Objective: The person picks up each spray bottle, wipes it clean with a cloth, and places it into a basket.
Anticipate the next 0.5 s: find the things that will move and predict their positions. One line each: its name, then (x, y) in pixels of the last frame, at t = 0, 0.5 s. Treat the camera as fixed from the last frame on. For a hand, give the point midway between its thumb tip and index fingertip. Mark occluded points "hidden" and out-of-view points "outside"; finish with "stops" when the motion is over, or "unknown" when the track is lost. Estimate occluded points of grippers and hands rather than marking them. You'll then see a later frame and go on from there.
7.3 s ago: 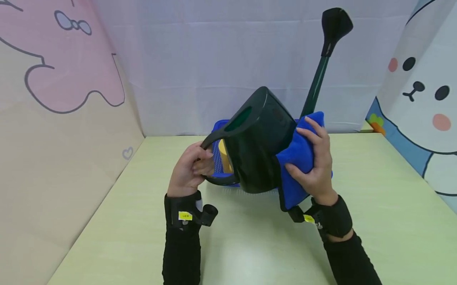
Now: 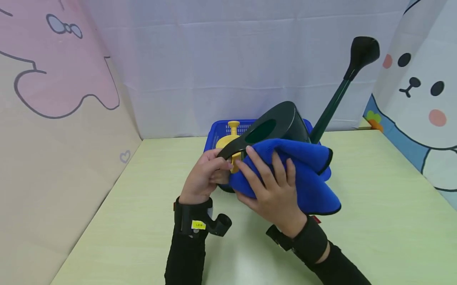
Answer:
dark green watering can: (278, 138) (271, 150)
blue cleaning cloth: (287, 174) (302, 161)
right hand: (237, 176) (282, 154)

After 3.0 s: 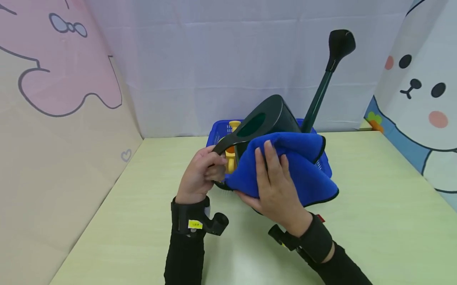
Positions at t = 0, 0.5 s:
dark green watering can: (270, 133) (271, 143)
right hand: (247, 176) (273, 158)

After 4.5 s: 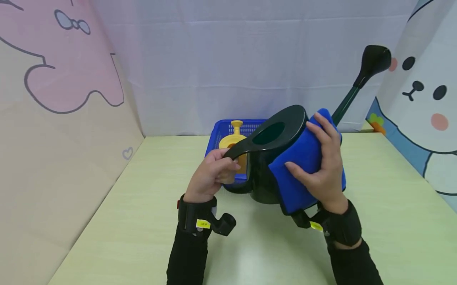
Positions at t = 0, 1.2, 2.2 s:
dark green watering can: (276, 152) (276, 150) (274, 143)
blue cleaning cloth: (308, 162) (307, 160) (295, 167)
right hand: (297, 145) (297, 143) (267, 162)

